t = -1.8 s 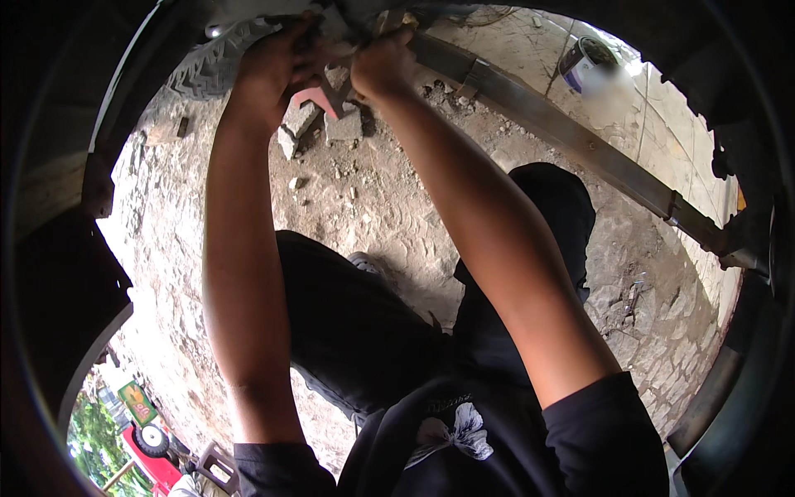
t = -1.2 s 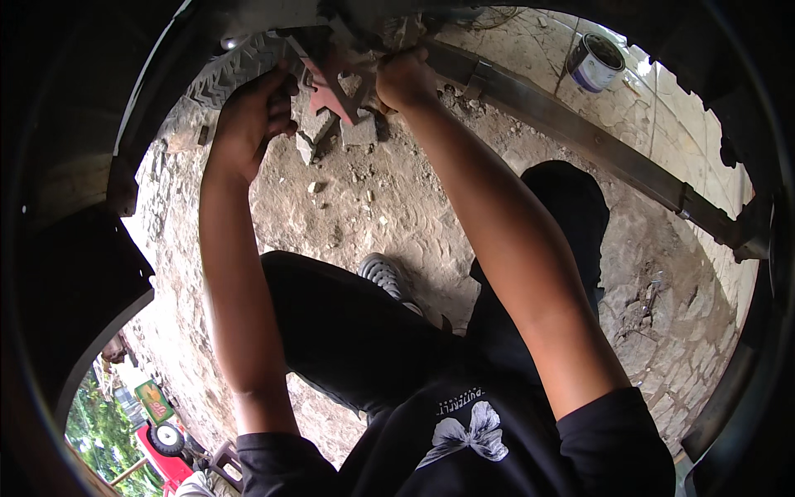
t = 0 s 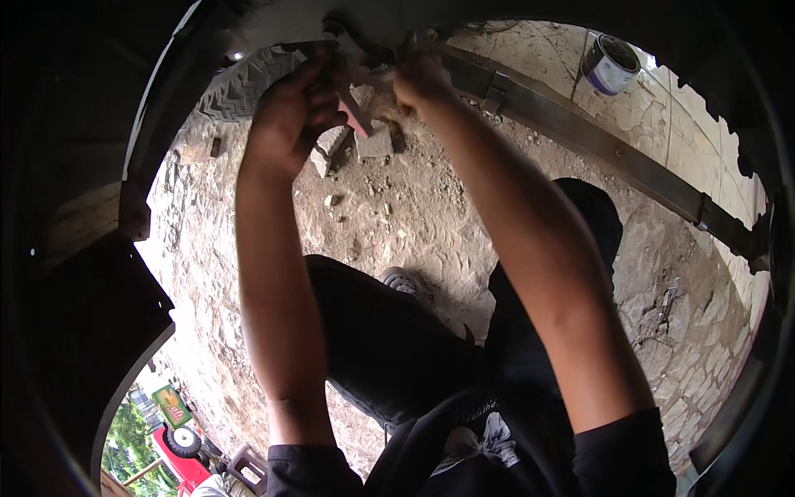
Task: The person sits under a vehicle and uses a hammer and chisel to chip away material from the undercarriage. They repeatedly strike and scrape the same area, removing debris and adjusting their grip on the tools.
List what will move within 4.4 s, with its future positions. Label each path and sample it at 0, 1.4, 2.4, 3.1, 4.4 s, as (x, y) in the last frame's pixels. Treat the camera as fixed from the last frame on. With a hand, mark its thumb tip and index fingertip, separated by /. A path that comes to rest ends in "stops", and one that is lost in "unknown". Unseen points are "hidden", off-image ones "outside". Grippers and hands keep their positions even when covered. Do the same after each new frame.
wooden-handled wire brush: (422, 47) (432, 67) (421, 52) (431, 50) (453, 46)
left hand: (318, 55)/(333, 68) (303, 100)/(318, 104) (307, 88)/(320, 91) (338, 66)/(348, 78) (321, 103)/(332, 121)
right hand: (396, 83)/(399, 79) (413, 83)/(432, 79) (395, 72)/(412, 74) (412, 70)/(435, 68) (431, 66)/(444, 80)

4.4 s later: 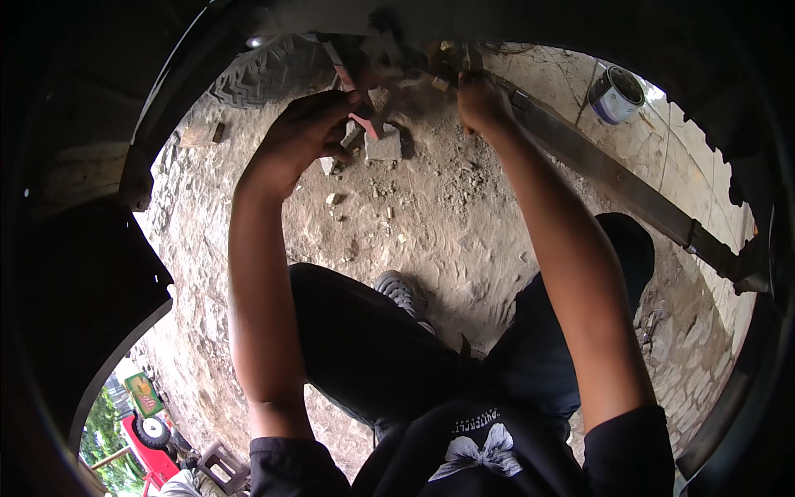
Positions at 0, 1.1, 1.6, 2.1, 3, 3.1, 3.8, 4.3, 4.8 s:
wooden-handled wire brush: (473, 62) (469, 60) (474, 75) (454, 77) (431, 82) (427, 93) (445, 83) (456, 65) (450, 52)
left hand: (357, 96)/(361, 116) (342, 102)/(353, 126) (363, 97)/(373, 116) (357, 100)/(362, 125) (363, 100)/(370, 119) (364, 95)/(369, 113) (290, 165)/(306, 180) (343, 144)/(351, 168) (381, 117)/(380, 146)
right hand: (451, 78)/(460, 93) (462, 63)/(450, 86) (451, 89)/(455, 104) (436, 100)/(455, 99) (396, 100)/(411, 108) (399, 106)/(421, 118) (419, 105)/(415, 116) (441, 74)/(451, 85) (430, 84)/(432, 86)

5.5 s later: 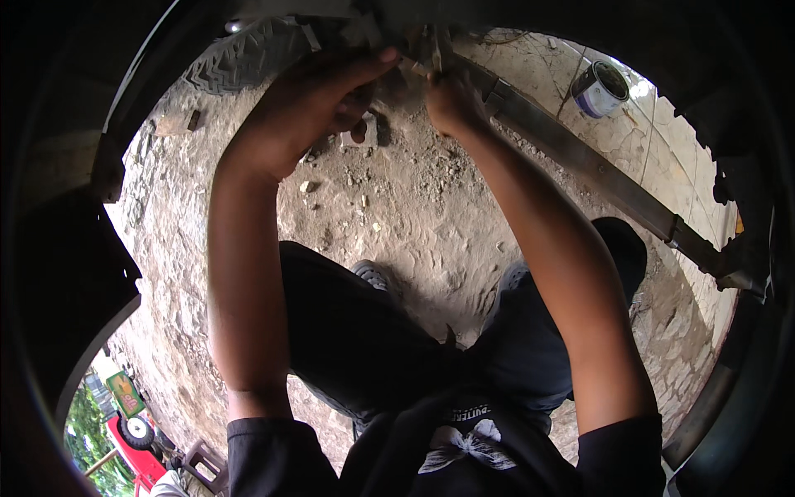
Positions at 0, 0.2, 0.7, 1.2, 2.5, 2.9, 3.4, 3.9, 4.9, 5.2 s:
wooden-handled wire brush: (440, 56) (451, 46) (445, 128) (443, 96) (419, 159) (494, 122) (424, 148) (461, 91) (449, 47) (443, 66)
left hand: (385, 60)/(374, 94) (379, 53)/(378, 87) (363, 85)/(357, 113) (355, 116)/(340, 134) (341, 160)/(335, 168) (329, 170)/(327, 178) (360, 193)/(359, 197) (359, 195)/(349, 202) (369, 191)/(345, 200) (366, 207)/(341, 214)
right hand: (429, 70)/(445, 80) (435, 57)/(456, 60) (448, 157)/(472, 136) (457, 113)/(476, 97) (441, 169)/(434, 200) (478, 126)/(472, 151) (421, 167)/(419, 180) (448, 107)/(468, 85) (427, 60)/(434, 38) (438, 97)/(461, 48)

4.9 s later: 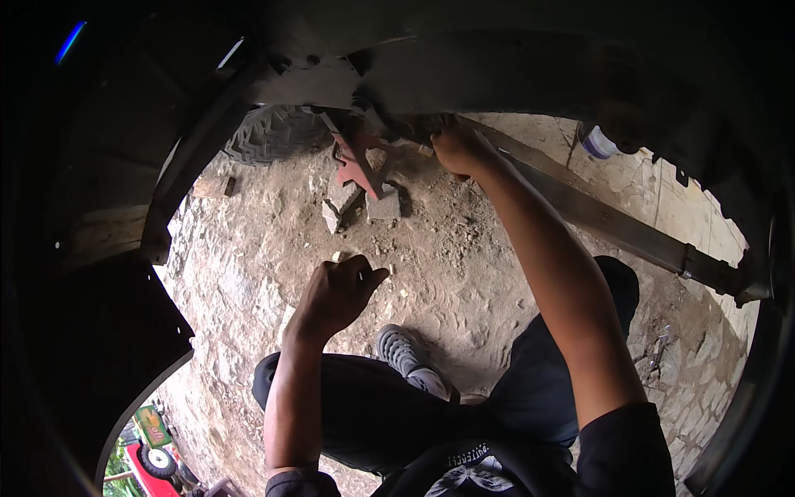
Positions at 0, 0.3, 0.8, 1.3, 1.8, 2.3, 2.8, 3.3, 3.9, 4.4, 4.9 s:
wooden-handled wire brush: (447, 122) (441, 146) (464, 145) (467, 141) (444, 129) (475, 166) (470, 153) (498, 131) (492, 147) (487, 160) (465, 132)
left hand: (384, 272)/(365, 280) (383, 285)/(362, 291) (412, 283)/(382, 284) (395, 295)/(367, 290) (432, 270)/(405, 259) (415, 291)/(389, 277) (425, 299)/(396, 281) (413, 287)/(384, 277) (445, 265)/(417, 259) (447, 268)/(423, 268) (444, 296)/(423, 294)
right hand: (428, 139)/(433, 114) (440, 176)/(455, 125) (452, 140)/(451, 135) (479, 161)/(465, 118) (446, 134)/(438, 117) (489, 193)/(480, 145) (469, 182)/(469, 142) (492, 153)/(493, 107) (446, 122)/(442, 95) (507, 188)/(498, 147) (475, 150)/(463, 118)

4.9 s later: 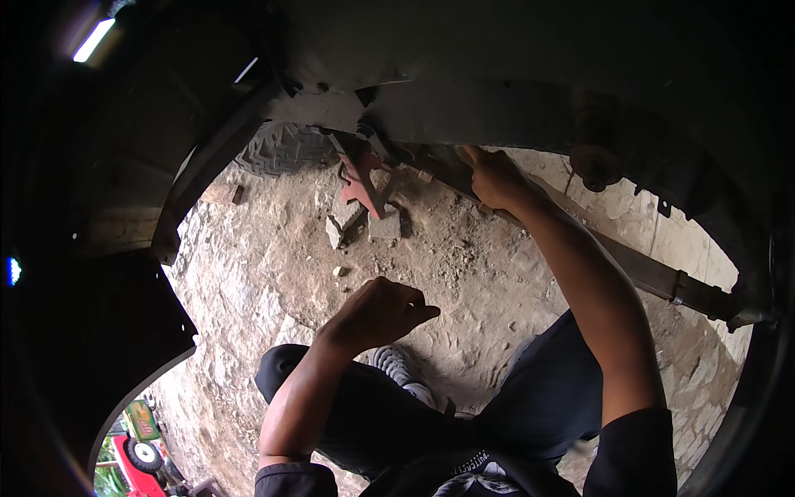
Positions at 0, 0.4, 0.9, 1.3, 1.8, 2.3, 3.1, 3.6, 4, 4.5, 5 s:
wooden-handled wire brush: (467, 158) (455, 162) (482, 178) (458, 165) (447, 167) (445, 176) (444, 169) (432, 157) (435, 202) (474, 175) (454, 163)
left hand: (436, 312)/(417, 310) (443, 298)/(423, 295) (419, 323)/(401, 318) (406, 315)/(388, 308) (402, 322)/(384, 315) (404, 322)/(385, 313) (380, 292)/(364, 291) (352, 233)/(345, 239) (366, 223)/(366, 231) (372, 261)/(367, 269) (395, 270)/(383, 273)
right hand: (476, 176)/(466, 144) (456, 157)/(448, 138) (495, 208)/(481, 159) (465, 185)/(461, 140) (453, 201)/(455, 144) (442, 213)/(451, 154) (430, 198)/(456, 150) (417, 192)/(418, 142) (435, 242)/(452, 191) (469, 187)/(484, 154) (459, 195)/(466, 153)

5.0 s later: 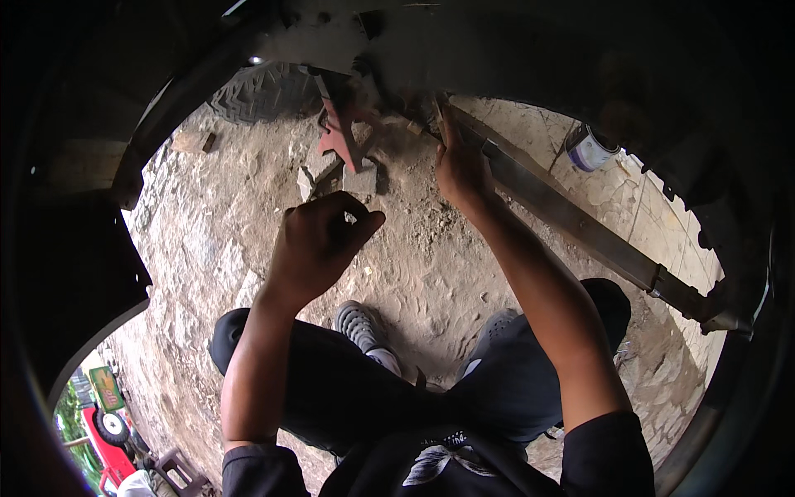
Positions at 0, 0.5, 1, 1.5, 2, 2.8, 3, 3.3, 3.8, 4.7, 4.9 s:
wooden-handled wire brush: (441, 121) (439, 126) (428, 116) (436, 122) (439, 122) (442, 124) (422, 117) (424, 104) (443, 121) (426, 111) (420, 107)
left hand: (373, 222)/(360, 225) (351, 236)/(343, 235) (348, 239)/(344, 238) (361, 235)/(350, 231) (372, 248)/(360, 233) (366, 251)/(354, 236) (368, 255)/(354, 240) (352, 262)/(338, 249) (384, 260)/(360, 241) (388, 283)/(370, 266) (375, 289)/(362, 275)
right hand: (443, 154)/(455, 112) (447, 177)/(448, 146) (437, 148)/(445, 103) (449, 163)/(446, 116) (436, 155)/(452, 113) (441, 170)/(456, 122) (425, 134)/(440, 92) (423, 123)/(437, 90) (446, 160)/(456, 112) (416, 151)/(437, 99) (406, 146)/(439, 93)

